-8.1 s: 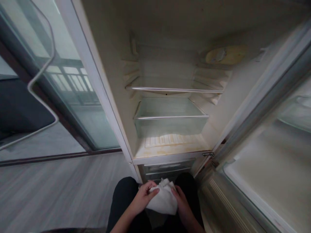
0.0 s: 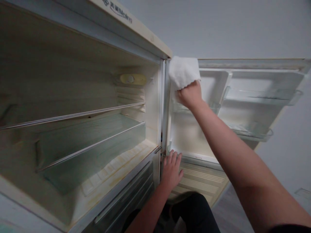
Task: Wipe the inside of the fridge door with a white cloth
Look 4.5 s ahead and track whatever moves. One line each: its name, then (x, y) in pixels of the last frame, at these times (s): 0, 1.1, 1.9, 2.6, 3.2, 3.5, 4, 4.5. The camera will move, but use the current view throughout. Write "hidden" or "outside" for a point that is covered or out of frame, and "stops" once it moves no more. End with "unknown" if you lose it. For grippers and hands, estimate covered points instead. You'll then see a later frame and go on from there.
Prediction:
white cloth: hidden (190, 86) (187, 101) (186, 113) (179, 118) (176, 120) (210, 134) (240, 78)

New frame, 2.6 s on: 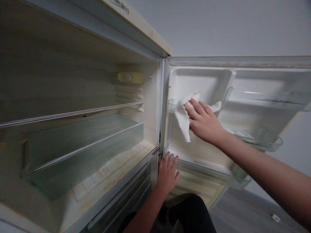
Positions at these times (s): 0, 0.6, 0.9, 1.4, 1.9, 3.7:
white cloth: (186, 115) (178, 120) (174, 123) (212, 141) (247, 79) (281, 94)

